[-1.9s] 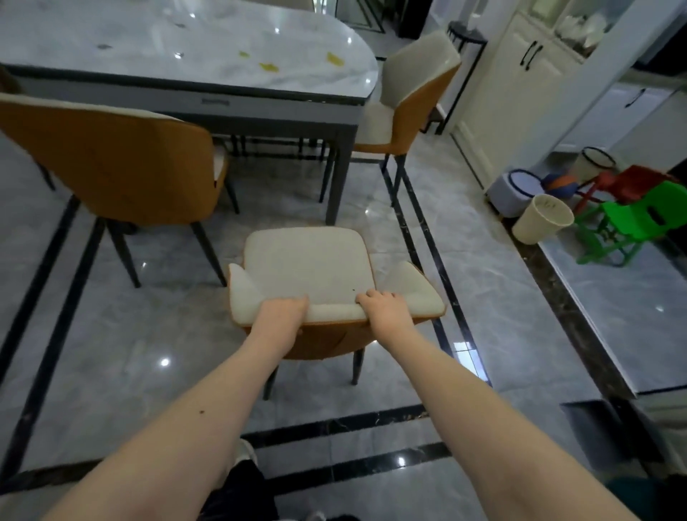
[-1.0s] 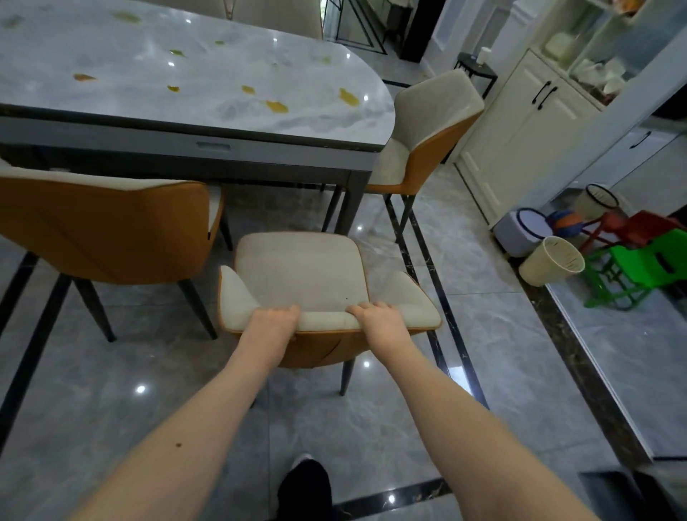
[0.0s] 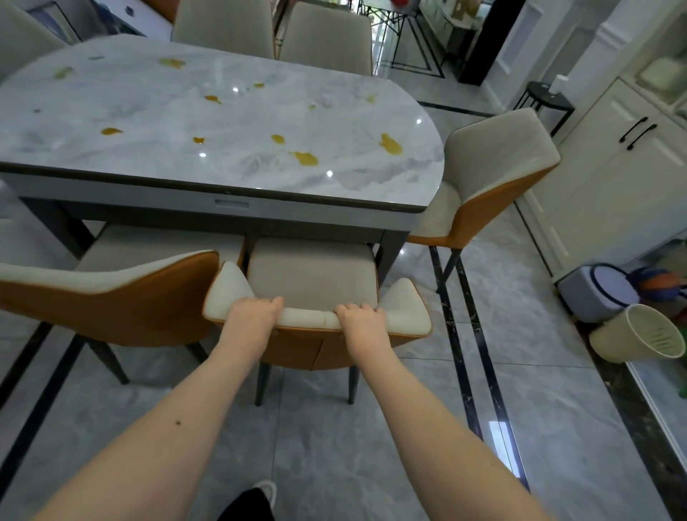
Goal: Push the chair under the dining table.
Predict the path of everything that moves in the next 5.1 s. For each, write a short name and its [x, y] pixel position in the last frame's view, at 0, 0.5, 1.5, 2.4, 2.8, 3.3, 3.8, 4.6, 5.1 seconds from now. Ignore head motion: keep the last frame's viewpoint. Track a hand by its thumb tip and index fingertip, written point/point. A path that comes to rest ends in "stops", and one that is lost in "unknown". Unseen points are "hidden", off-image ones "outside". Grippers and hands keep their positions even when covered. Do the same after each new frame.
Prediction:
orange and cream dining chair: [315, 309] [316, 297] [317, 298] [498, 179] stops
orange and cream dining chair: [483, 180] [483, 180] [483, 180] [483, 180] [483, 180] [483, 180] [483, 180] [494, 166] [478, 174]
left hand: [270, 320]/[276, 304] [268, 295]/[274, 278] [281, 329]/[288, 279] [559, 426]/[571, 404] [563, 322]/[571, 310] [580, 264]/[583, 253] [592, 192]/[588, 182] [558, 147]/[540, 146] [547, 152]/[532, 153]
right hand: [348, 329]/[337, 311] [338, 309]/[330, 287] [363, 343]/[353, 304] [638, 495]/[640, 458] [631, 371]/[628, 349] [636, 295]/[634, 276] [629, 216]/[622, 200] [559, 132]/[550, 122] [539, 134]/[527, 132]

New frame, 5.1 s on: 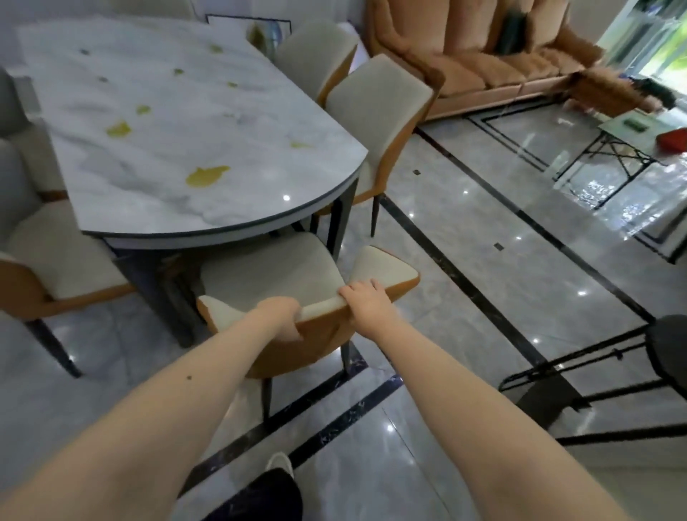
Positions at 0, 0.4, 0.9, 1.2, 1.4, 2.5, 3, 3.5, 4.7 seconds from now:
orange and cream dining chair: [301, 303] [300, 300] [313, 299] [315, 293] [315, 294] [321, 294] [320, 295] [318, 294] [302, 278]
left hand: [304, 336]/[295, 317] [302, 343]/[295, 318] [332, 324]/[323, 306] [336, 320]/[327, 301] [327, 317]/[321, 304] [325, 311]/[322, 300] [325, 308]/[323, 300] [321, 306]/[319, 298] [294, 278]/[293, 268]
right hand: [349, 308]/[340, 291] [352, 310]/[340, 296] [372, 297]/[365, 286] [389, 291]/[373, 271] [394, 286]/[380, 268] [392, 282]/[386, 273] [392, 282]/[383, 273] [392, 280]/[379, 270] [365, 254]/[351, 244]

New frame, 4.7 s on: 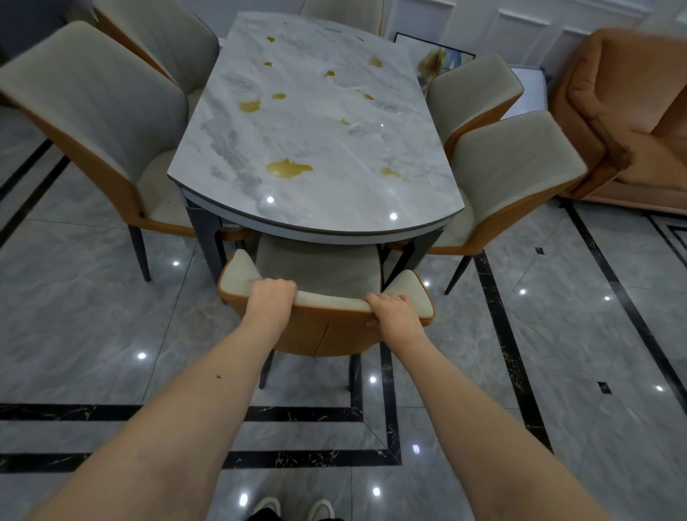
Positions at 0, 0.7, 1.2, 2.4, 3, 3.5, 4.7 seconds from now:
orange and cream dining chair: [322, 301] [322, 298] [322, 299] [298, 341] stops
left hand: [279, 301]/[286, 290] [278, 297]/[284, 287] [275, 310]/[287, 282] [465, 323]/[465, 286] [584, 301]/[580, 274] [613, 207]/[603, 190] [574, 165]/[549, 163]
right hand: [370, 315]/[363, 297] [369, 312]/[363, 294] [374, 319]/[370, 295] [511, 329]/[512, 293] [631, 318]/[626, 293] [634, 224]/[633, 203] [569, 141]/[556, 132]

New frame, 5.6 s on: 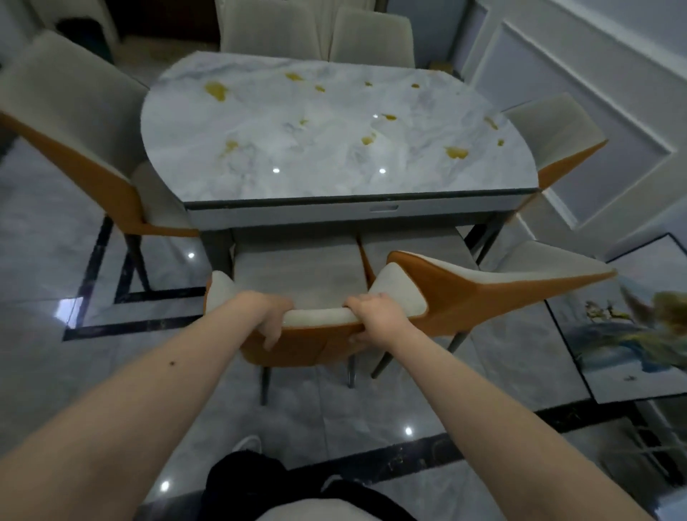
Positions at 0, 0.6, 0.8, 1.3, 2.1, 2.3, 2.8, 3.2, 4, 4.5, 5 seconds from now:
orange and cream dining chair: [311, 309] [312, 305] [314, 305] [312, 306] [281, 315] stops
orange and cream dining chair: [472, 281] [472, 281] [472, 281] [472, 281] [470, 279] [471, 282] [478, 285] [486, 290] [485, 285] [497, 290] [500, 288]
left hand: [272, 349]/[290, 315] [281, 331]/[273, 314] [280, 328]/[274, 311] [280, 337]/[276, 314] [484, 300]/[477, 271] [490, 299]/[480, 272] [492, 294]/[482, 278] [498, 302]/[490, 284] [479, 292]/[472, 276] [496, 301]/[487, 285] [492, 299]/[485, 282]
right hand: [350, 335]/[345, 306] [386, 322]/[366, 295] [387, 320]/[364, 292] [386, 318]/[370, 292] [518, 291]/[512, 262] [548, 293]/[538, 266] [574, 279]/[557, 265] [582, 290]/[571, 280] [564, 283]/[554, 275] [582, 286]/[569, 279] [577, 287]/[564, 276]

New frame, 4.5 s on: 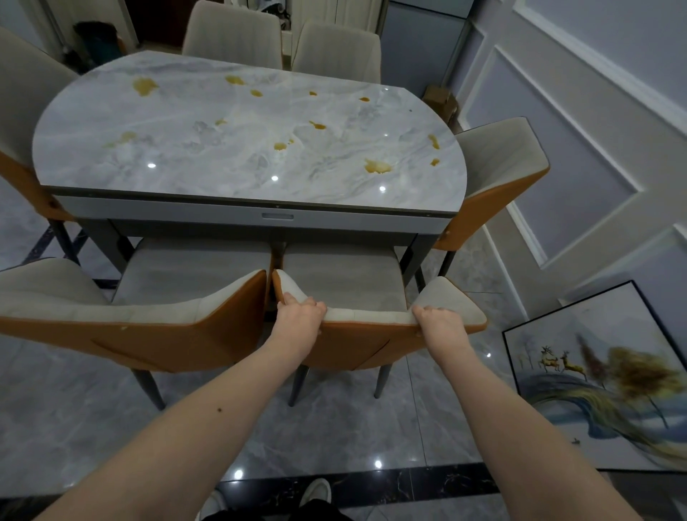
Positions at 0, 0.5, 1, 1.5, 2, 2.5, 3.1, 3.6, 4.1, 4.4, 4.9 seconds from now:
orange and cream dining chair: [148, 316] [148, 316] [148, 316] [148, 316] [148, 316] [167, 310] [166, 306] [156, 308] [141, 312] [130, 313] [103, 318]
left hand: [313, 325]/[316, 306] [309, 322]/[314, 302] [299, 312]/[307, 290] [309, 323]/[316, 299] [301, 323]/[308, 294] [110, 332]/[110, 297] [63, 319]/[71, 295] [64, 319]/[73, 300] [65, 324]/[74, 305] [61, 328]/[72, 303] [72, 333]/[77, 302]
right hand: [426, 321]/[417, 311] [422, 322]/[412, 307] [411, 318]/[402, 304] [426, 320]/[415, 307] [403, 328]/[396, 309] [154, 339]/[155, 295] [178, 325]/[172, 289] [184, 325]/[177, 296] [181, 325]/[177, 298] [177, 328]/[173, 297] [171, 334]/[172, 294]

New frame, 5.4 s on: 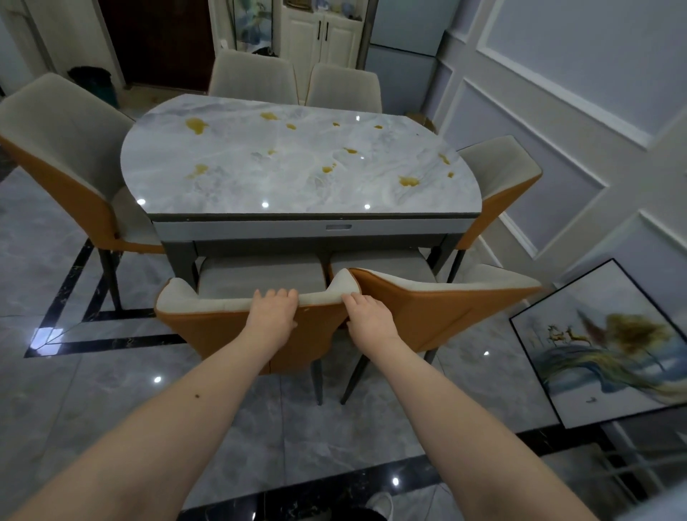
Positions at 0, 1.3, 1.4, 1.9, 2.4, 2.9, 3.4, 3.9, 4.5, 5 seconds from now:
orange and cream dining chair: [499, 185] [499, 185] [499, 185] [499, 185] [499, 185] [507, 165] [492, 176] [486, 184] [482, 176] [480, 175]
left hand: [296, 319]/[295, 294] [579, 286]/[578, 271] [579, 272]/[577, 260] [569, 228]/[566, 221] [570, 188]/[565, 183] [541, 157]/[526, 154] [536, 162]/[512, 164] [527, 170]/[507, 169] [524, 160]/[508, 162] [527, 163]/[506, 160]
right hand: [348, 316]/[342, 290] [609, 301]/[605, 282] [611, 287]/[607, 269] [609, 241]/[601, 229] [594, 195]/[585, 184] [550, 159]/[541, 149] [522, 157]/[510, 154] [518, 158]/[509, 159] [513, 151]/[505, 154] [511, 148]/[502, 148]

